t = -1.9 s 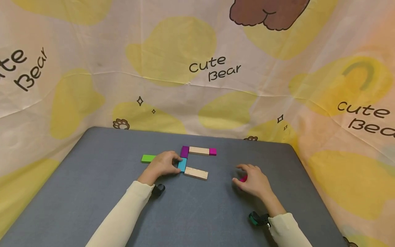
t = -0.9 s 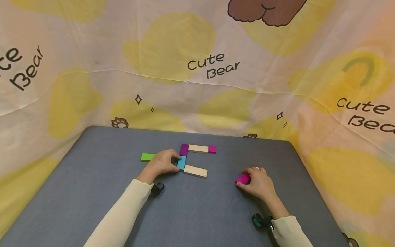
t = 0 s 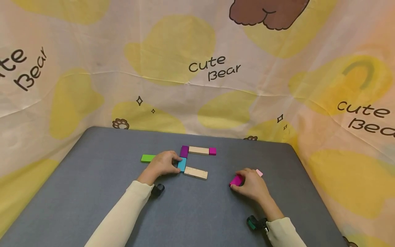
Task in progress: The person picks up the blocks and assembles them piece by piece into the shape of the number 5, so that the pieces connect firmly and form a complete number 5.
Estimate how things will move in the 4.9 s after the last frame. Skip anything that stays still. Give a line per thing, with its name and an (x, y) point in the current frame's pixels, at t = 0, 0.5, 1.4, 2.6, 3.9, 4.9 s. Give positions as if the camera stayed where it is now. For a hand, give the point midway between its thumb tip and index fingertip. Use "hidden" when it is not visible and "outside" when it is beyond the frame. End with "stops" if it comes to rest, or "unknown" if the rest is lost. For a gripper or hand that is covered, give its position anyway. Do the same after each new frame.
magenta rectangular block: (237, 180) (224, 180) (211, 183) stops
right hand: (231, 181) (219, 180) (206, 184) (203, 182) (233, 172) (250, 176)

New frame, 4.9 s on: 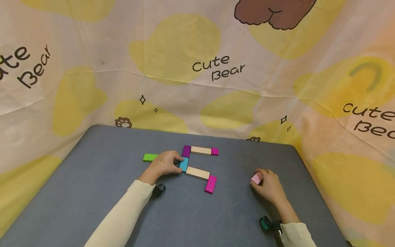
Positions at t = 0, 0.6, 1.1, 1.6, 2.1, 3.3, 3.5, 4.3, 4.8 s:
light pink rectangular block: (257, 178) (258, 178) (257, 178) (251, 178) (243, 178) (220, 187) (216, 190) (204, 198) (203, 200)
right hand: (252, 177) (253, 178) (254, 178) (248, 178) (240, 179) (216, 189) (212, 192) (201, 202) (199, 204)

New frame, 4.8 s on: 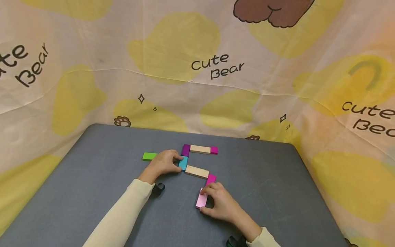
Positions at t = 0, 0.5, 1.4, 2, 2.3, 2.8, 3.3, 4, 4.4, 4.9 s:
green rectangular block: (149, 156) (149, 156) (149, 156) (149, 156) (149, 156) (151, 157) (150, 157) (148, 160) (155, 167) (165, 179)
left hand: (181, 165) (180, 165) (180, 164) (159, 159) (151, 158) (147, 157) (146, 158) (144, 162) (150, 170) (160, 181)

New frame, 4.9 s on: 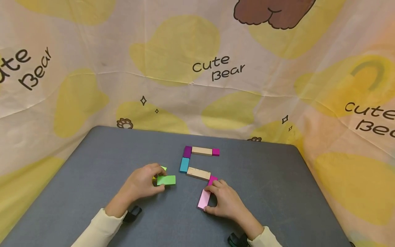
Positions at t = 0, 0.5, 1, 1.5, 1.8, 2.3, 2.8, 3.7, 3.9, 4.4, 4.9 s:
green rectangular block: (167, 180) (177, 192) (183, 201) (186, 204) stops
left hand: (162, 182) (173, 193) (178, 202) (182, 206) (183, 206) (184, 207) (184, 203) (148, 176) (147, 176) stops

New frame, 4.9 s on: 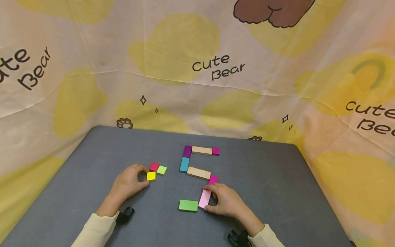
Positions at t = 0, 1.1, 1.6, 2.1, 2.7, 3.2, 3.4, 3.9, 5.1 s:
yellow square block: (151, 176) (167, 191) (174, 196) (175, 198) stops
left hand: (145, 178) (161, 193) (167, 197) (169, 200) (169, 201) (168, 191) (167, 186) (164, 175) (162, 172)

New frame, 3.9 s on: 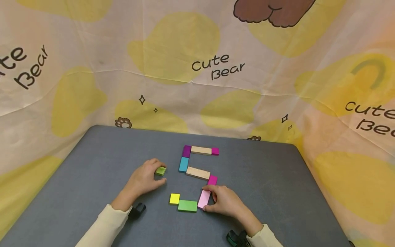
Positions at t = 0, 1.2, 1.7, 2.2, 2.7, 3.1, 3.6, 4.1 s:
lime green square block: (160, 170) (161, 171) (162, 176) (165, 184) (167, 187) stops
left hand: (163, 175) (161, 172) (162, 178) (165, 186) (167, 190) stops

